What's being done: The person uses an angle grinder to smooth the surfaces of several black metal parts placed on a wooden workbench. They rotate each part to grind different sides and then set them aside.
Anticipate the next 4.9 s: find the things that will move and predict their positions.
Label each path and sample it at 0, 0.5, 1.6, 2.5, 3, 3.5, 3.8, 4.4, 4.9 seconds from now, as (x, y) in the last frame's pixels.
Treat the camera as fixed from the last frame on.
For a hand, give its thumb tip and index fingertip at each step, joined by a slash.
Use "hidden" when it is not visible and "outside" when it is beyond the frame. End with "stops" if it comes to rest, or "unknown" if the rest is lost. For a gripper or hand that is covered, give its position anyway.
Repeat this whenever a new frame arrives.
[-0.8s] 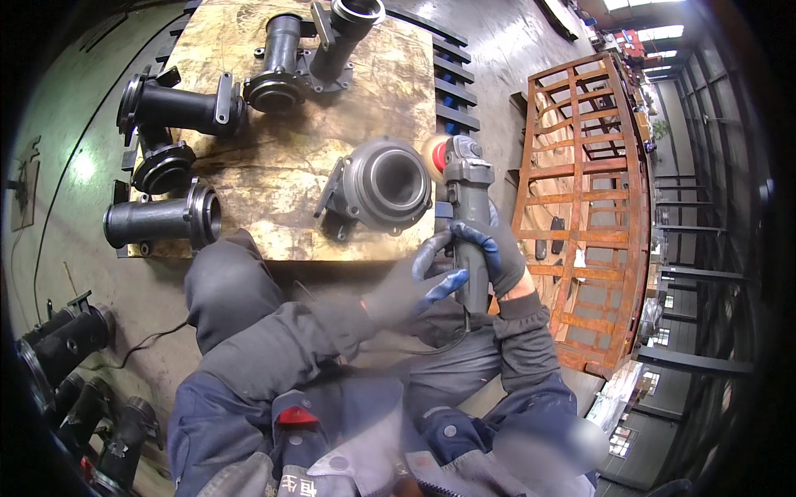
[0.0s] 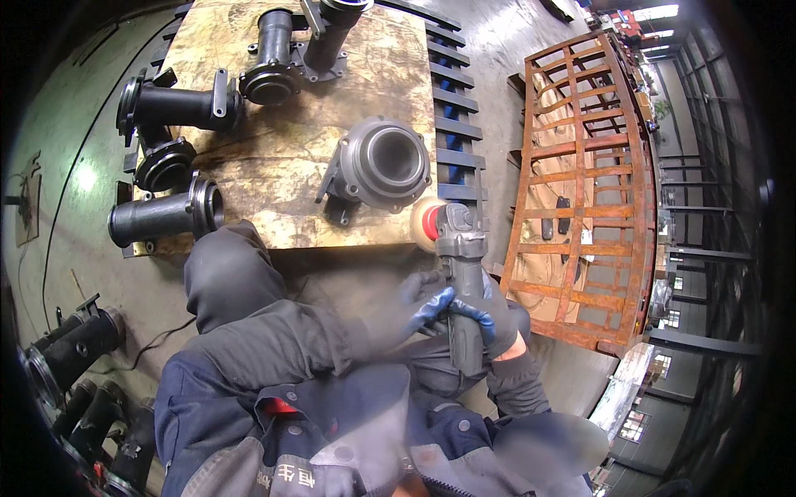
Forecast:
angle grinder with red wire cup brush: (465, 273) (443, 278) (458, 268) (452, 170) (412, 140) (377, 182) (381, 232) (446, 285) (478, 225)
left hand: (445, 294)/(446, 285) (448, 300)/(446, 300) (451, 279)/(453, 286) (443, 246)/(440, 240) (431, 231)/(443, 233) (418, 287)/(423, 282) (422, 335)/(427, 321) (436, 375)/(443, 355) (428, 354)/(436, 340)
right hand: (455, 300)/(453, 265) (439, 318)/(422, 275) (448, 297)/(444, 265) (441, 180)/(444, 163) (397, 152)/(396, 133) (357, 211)/(355, 176) (368, 270)/(358, 229) (440, 312)/(432, 278) (470, 242)/(469, 220)

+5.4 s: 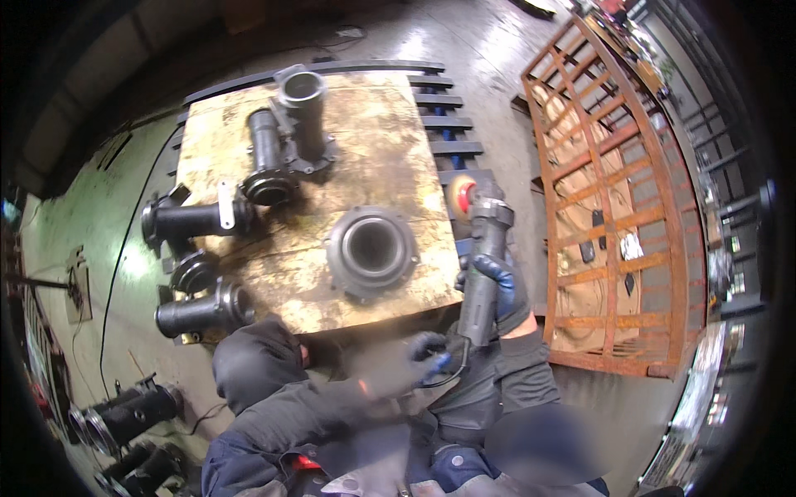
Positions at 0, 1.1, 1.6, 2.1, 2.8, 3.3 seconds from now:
angle grinder with red wire cup brush: (486, 251) (504, 252) (495, 253) (476, 258) (437, 230) (441, 232)
left hand: (443, 360)/(443, 341) (499, 314)/(471, 283) (497, 303)/(477, 291) (484, 314)/(482, 323) (458, 337)/(454, 328) (461, 343)/(456, 340)
right hand: (480, 261)/(474, 254) (494, 251)/(490, 245) (492, 249)/(489, 238) (479, 261)/(470, 250) (425, 251)/(445, 239) (432, 269)/(457, 242)

